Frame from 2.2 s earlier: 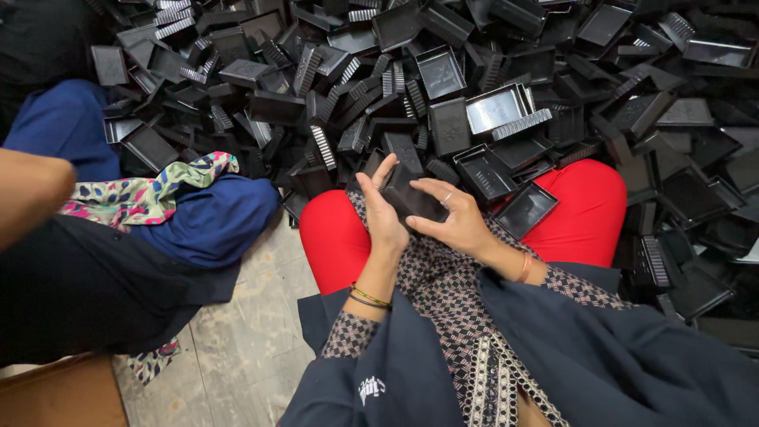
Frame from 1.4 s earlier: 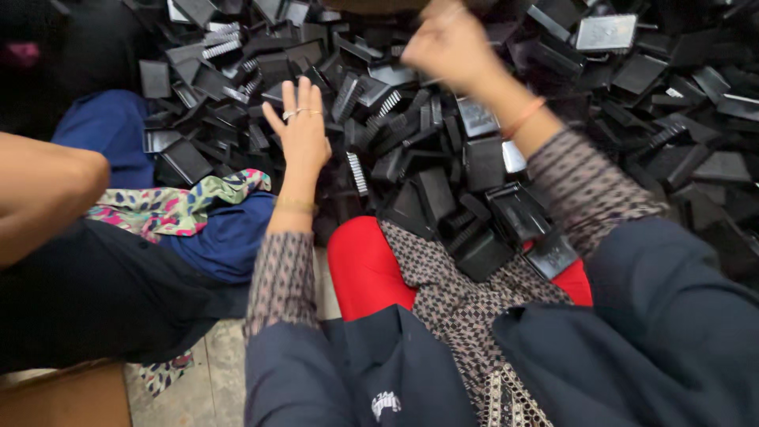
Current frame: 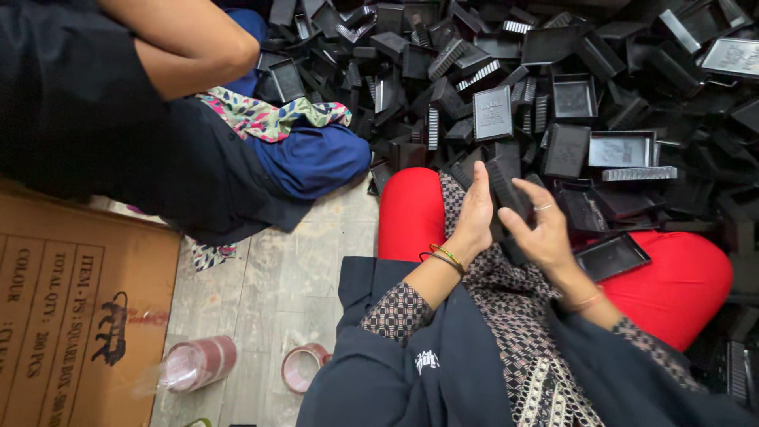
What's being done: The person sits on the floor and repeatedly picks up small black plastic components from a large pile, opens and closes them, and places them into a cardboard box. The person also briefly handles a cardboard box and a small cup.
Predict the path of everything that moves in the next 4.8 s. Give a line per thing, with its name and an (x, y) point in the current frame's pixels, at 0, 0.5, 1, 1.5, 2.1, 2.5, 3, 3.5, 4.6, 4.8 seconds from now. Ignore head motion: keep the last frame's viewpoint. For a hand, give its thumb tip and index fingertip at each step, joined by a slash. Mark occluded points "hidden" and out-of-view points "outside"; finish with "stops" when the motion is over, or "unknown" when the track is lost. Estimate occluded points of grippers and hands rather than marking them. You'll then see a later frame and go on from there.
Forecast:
black plastic case tray: (503, 196) (480, 224) (484, 229) hidden hidden hidden hidden hidden hidden hidden
black plastic case lid: (511, 192) (485, 224) (489, 226) hidden hidden hidden hidden hidden hidden hidden
black plastic case tray: hidden hidden hidden hidden (461, 209) (446, 238) (462, 247) (462, 224) (487, 215) (482, 235)
black plastic case lid: hidden hidden hidden hidden hidden hidden hidden (584, 160) (494, 220) (485, 237)
left hand: (473, 165)/(498, 162) (449, 185)/(478, 192) (475, 200)/(467, 202) (431, 176)/(450, 177) (462, 194)/(462, 172) (443, 204)/(446, 200) (462, 208)/(469, 213) (483, 193)/(485, 187) (498, 203)/(494, 172) (489, 218)/(490, 196)
right hand: (510, 213)/(520, 184) (477, 264)/(495, 215) (495, 251)/(506, 230) (557, 82)/(586, 61) (555, 275)/(569, 259) (635, 259)/(642, 255) (588, 223)/(593, 207) (598, 174)/(642, 143) (513, 240)/(520, 206) (503, 245)/(495, 230)

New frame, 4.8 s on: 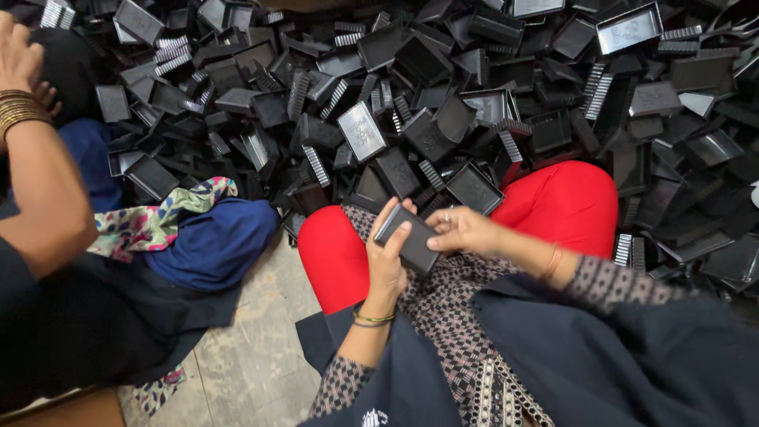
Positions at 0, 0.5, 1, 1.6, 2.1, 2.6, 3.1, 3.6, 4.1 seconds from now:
black plastic case tray: hidden hidden (380, 217) (408, 196) (393, 198) hidden hidden hidden hidden
black plastic case lid: (428, 135) (428, 136) (430, 140) (412, 191) (398, 196) hidden hidden hidden hidden
left hand: (405, 222)/(397, 199) (360, 214)/(372, 209) (359, 194)/(358, 181) (371, 170)/(394, 157) (346, 182)/(368, 183) (377, 225)/(379, 221) (450, 234)/(447, 224) (468, 233)/(466, 227) (416, 270)/(422, 261)
right hand: (428, 239)/(417, 228) (440, 139)/(440, 120) (421, 153)/(431, 117) (409, 198)/(407, 173) (411, 224)/(409, 196) unknown

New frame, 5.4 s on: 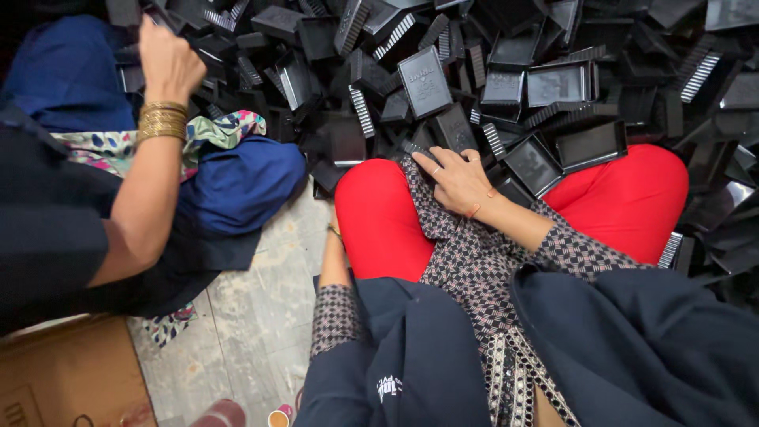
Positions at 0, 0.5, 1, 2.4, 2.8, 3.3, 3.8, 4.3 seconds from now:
left hand: (369, 201)/(357, 189) (472, 45)/(420, 10) (340, 249)/(329, 248) outside/(254, 421) (286, 370)/(258, 355) (360, 372)/(337, 350) (289, 407)/(258, 397) (324, 411)/(297, 386)
right hand: (441, 185)/(418, 155) (512, 123)/(509, 97) unknown

